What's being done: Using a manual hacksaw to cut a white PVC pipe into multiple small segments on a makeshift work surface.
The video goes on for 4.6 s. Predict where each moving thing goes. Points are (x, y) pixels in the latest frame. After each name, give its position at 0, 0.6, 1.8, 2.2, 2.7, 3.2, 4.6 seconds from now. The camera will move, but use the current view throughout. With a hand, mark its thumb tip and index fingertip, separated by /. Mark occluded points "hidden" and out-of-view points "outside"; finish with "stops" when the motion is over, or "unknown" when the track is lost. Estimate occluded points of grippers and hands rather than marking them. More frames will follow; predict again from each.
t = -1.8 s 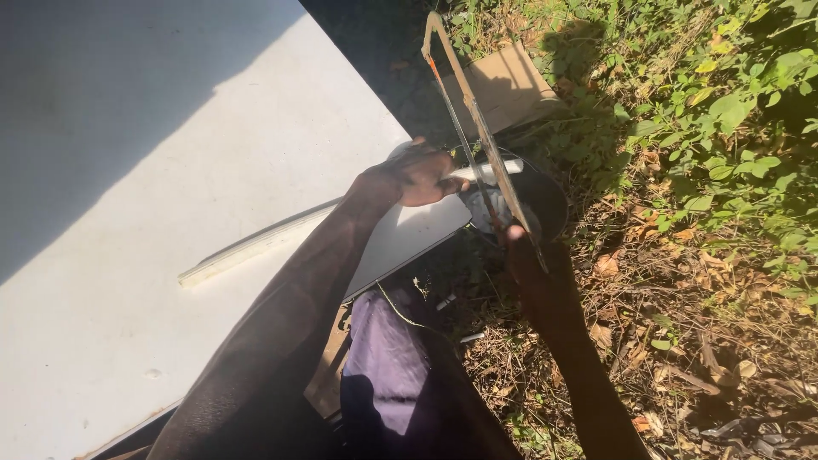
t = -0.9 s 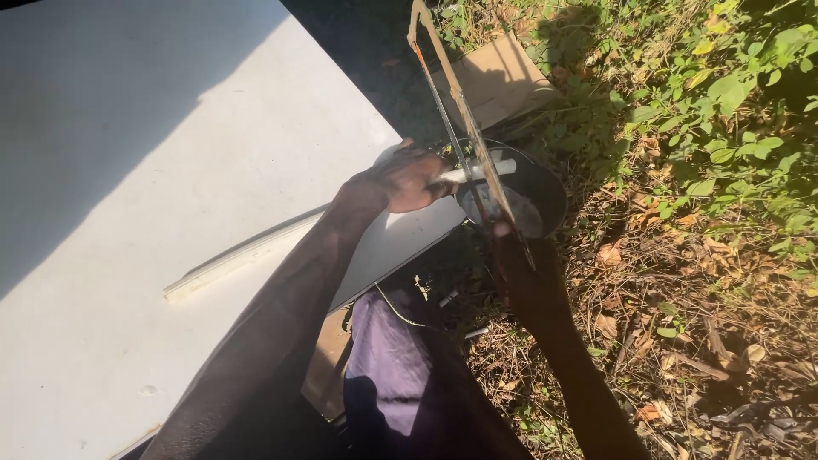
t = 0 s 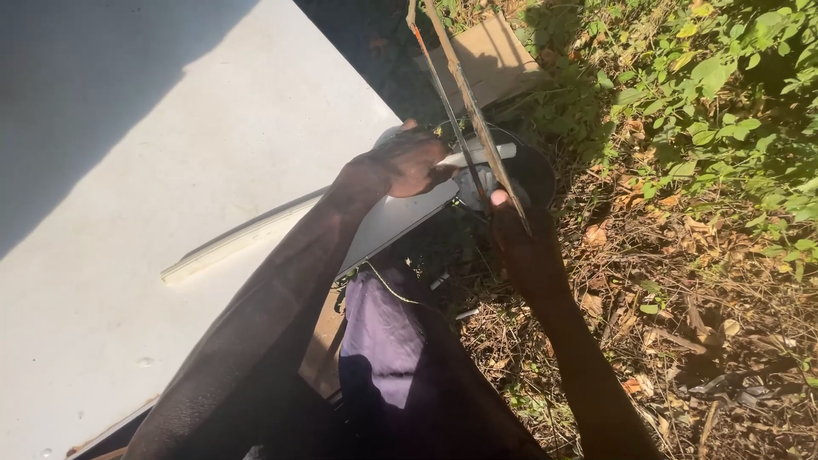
metal hacksaw with orange-tipped blade: (474, 120) (489, 151) (501, 157) (526, 195) (497, 149) (526, 177) (492, 148)
long white PVC pipe: (335, 199) (339, 201) (347, 194) (355, 195) (349, 188) stops
left hand: (457, 178)/(424, 186) (443, 183)/(434, 185) (442, 173)/(440, 177) (434, 169)/(429, 175) (421, 171)/(435, 175) (443, 163)/(435, 165) (417, 181)/(426, 181)
right hand: (499, 205)/(503, 245) (529, 273)/(534, 331) (524, 287)/(534, 277) (567, 302)/(571, 374) (539, 274)/(533, 256) (560, 268)/(559, 327) (515, 271)/(517, 248)

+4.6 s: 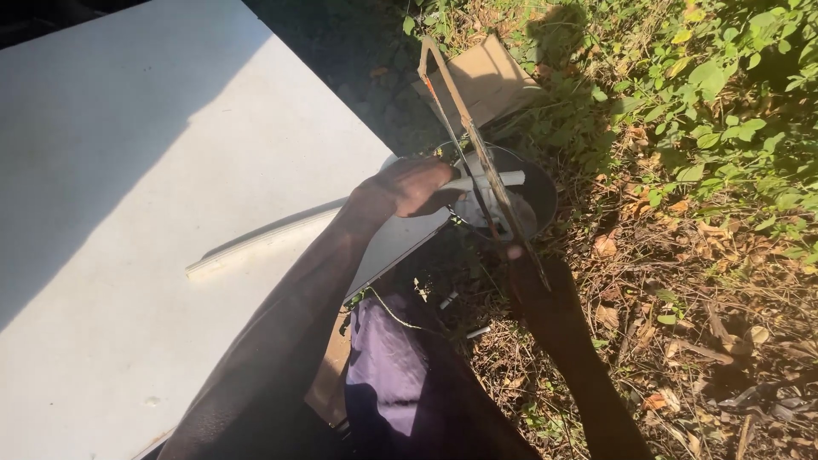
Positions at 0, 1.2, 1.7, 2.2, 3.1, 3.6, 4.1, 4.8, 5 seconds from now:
metal hacksaw with orange-tipped blade: (484, 166) (477, 218) (470, 207) (469, 185) (448, 169) (449, 173) (456, 192) (458, 189) (479, 233)
long white PVC pipe: (353, 212) (321, 228) (322, 223) (336, 234) (327, 228) (327, 234) (330, 242) (327, 250) (323, 252)
left hand: (416, 201)/(425, 201) (430, 185)/(426, 171) (424, 191)/(423, 179) (436, 202)/(442, 188) (442, 204)/(441, 188) (439, 205)/(432, 190) (442, 212)/(434, 194) (442, 200)/(435, 186) (441, 198)/(426, 209)
right hand: (517, 285)/(515, 263) (513, 307)/(528, 338) (506, 294)/(508, 344) (510, 270)/(512, 336) (491, 278)/(490, 282) (493, 288)/(493, 276) (505, 307)/(497, 292) (507, 289)/(503, 333) (516, 345)/(530, 363)

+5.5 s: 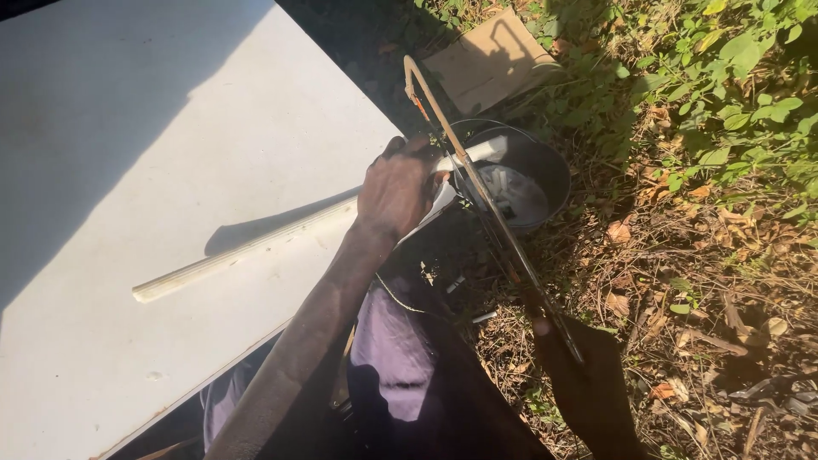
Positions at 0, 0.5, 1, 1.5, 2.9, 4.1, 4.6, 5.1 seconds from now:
metal hacksaw with orange-tipped blade: (489, 207) (465, 178) (474, 189) (469, 187) (378, 154) (381, 143) stops
long white PVC pipe: (320, 224) (316, 217) (310, 220) (317, 213) (146, 269) (292, 248) (282, 249) (275, 252)
short white PVC pipe segment: hidden hidden hidden hidden (306, 106) (562, 261) (535, 187) hidden
left hand: (441, 174)/(436, 170) (435, 166)/(423, 182) (432, 156)/(426, 165) (436, 155)/(411, 176) (256, 99)/(256, 105) (414, 171)/(433, 137) (405, 197)/(441, 162) (397, 188)/(417, 153)
right hand: (544, 324)/(551, 368) (497, 275)/(528, 328) (513, 290)/(540, 349) (500, 295)/(538, 344) (405, 238)/(426, 245) (555, 256)/(556, 244) (561, 191)/(546, 190) (560, 282)/(547, 280)

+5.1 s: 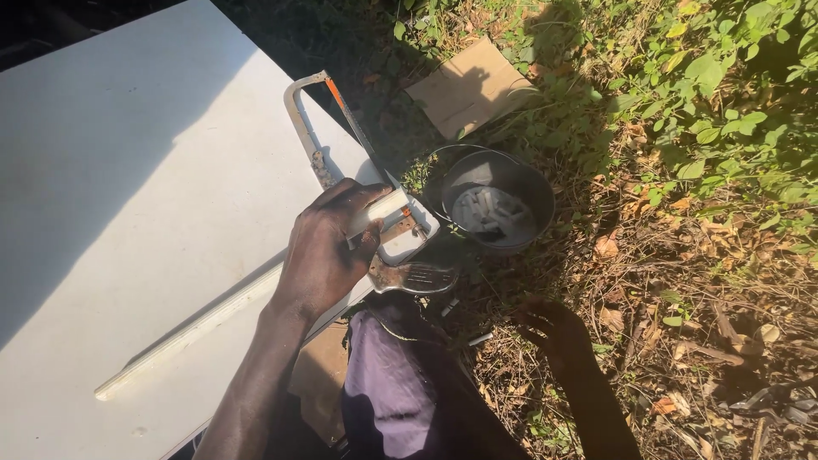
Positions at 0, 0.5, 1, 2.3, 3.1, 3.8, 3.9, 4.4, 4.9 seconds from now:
metal hacksaw with orange-tipped blade: (358, 185) (358, 185) (356, 193) (441, 186) (434, 190) (433, 186) (428, 189) (437, 196) (432, 196)
long white PVC pipe: (253, 296) (248, 291) (240, 297) (349, 228) (343, 235) (342, 232) (341, 234) (343, 230) (346, 230)
left hand: (373, 225)/(390, 191) (359, 231)/(356, 181) (296, 255)/(295, 245) (416, 203)/(414, 197) (415, 203)/(417, 185) (410, 200)/(415, 194) stops
right hand: (547, 303)/(534, 300) (419, 317)/(426, 261) (406, 282)/(409, 262) (483, 289)/(479, 325) (470, 290)/(459, 302) (475, 297)/(470, 297) (466, 292)/(467, 312) (474, 304)/(483, 327) (467, 290)/(485, 342)

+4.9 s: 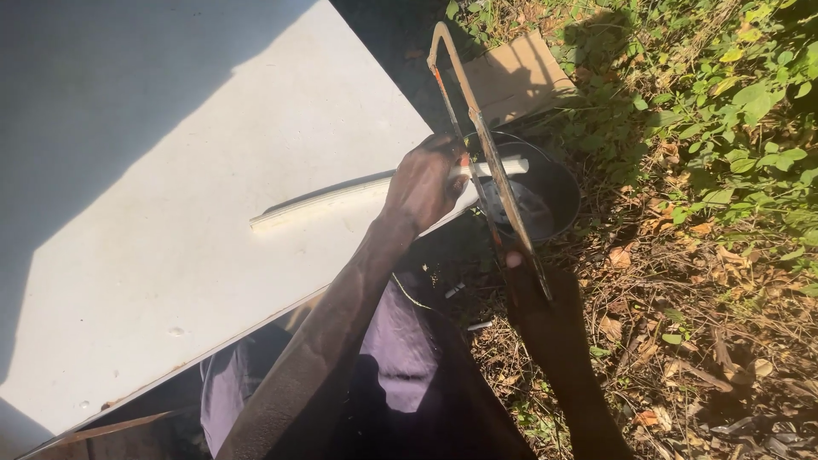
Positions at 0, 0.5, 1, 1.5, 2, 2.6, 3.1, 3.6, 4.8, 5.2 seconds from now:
metal hacksaw with orange-tipped blade: (492, 164) (483, 134) (482, 140) (480, 138) (483, 133) (502, 140) (513, 187) (508, 165) (522, 162) (529, 197)
long white PVC pipe: (387, 190) (393, 189) (390, 187) (389, 181) (390, 179) (406, 183) (400, 188) (403, 188) (418, 185) (411, 183)
left hand: (458, 177)/(459, 166) (463, 186)/(463, 164) (466, 179)/(450, 168) (467, 173)/(464, 158) (463, 171)/(452, 172) (470, 180)/(459, 191) (477, 176)/(461, 185) (465, 186)/(455, 192) (455, 189)/(449, 204) (465, 181)/(452, 200)
right hand: (509, 259)/(517, 311) (502, 219)/(495, 265) (501, 229)/(506, 267) (507, 221)/(505, 264) (515, 274)/(529, 276) (514, 241)/(512, 288) (536, 286)/(532, 337) (531, 257)/(530, 300) (526, 257)/(527, 307) (540, 294)/(531, 346)

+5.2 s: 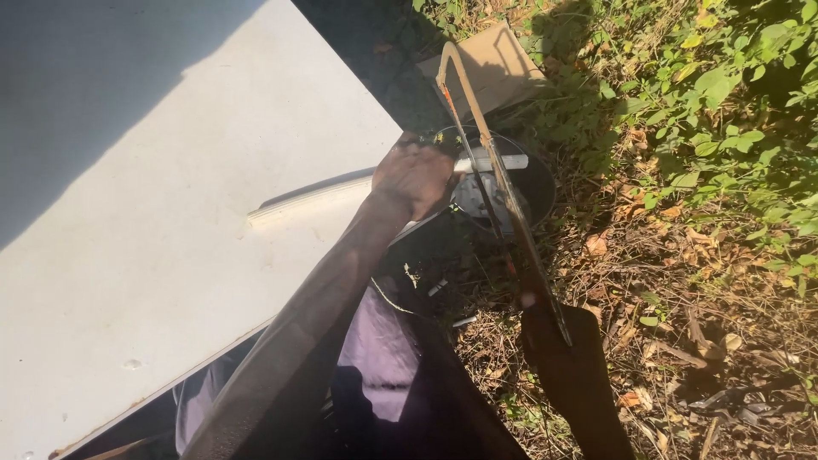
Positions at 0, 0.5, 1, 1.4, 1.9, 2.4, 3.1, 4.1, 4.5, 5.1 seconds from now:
metal hacksaw with orange-tipped blade: (505, 192) (500, 183) (494, 163) (487, 145) (482, 120) (480, 137) (485, 152) (492, 183) (495, 168) (491, 159)
left hand: (441, 178)/(429, 198) (450, 176)/(433, 186) (438, 178)/(432, 186) (447, 175)/(437, 188) (437, 177)/(435, 185) (435, 173)/(437, 184) (437, 173)/(428, 191) (431, 169)/(433, 183) (427, 162)/(428, 182) (439, 170)/(437, 172)
right hand: (522, 289)/(515, 343) (519, 281)/(516, 338) (509, 261)/(510, 317) (498, 237)/(496, 279) (486, 214)/(479, 245) (496, 243)/(490, 286) (495, 266)/(498, 290) (504, 291)/(510, 341) (509, 268)/(515, 327) (506, 255)/(511, 308)

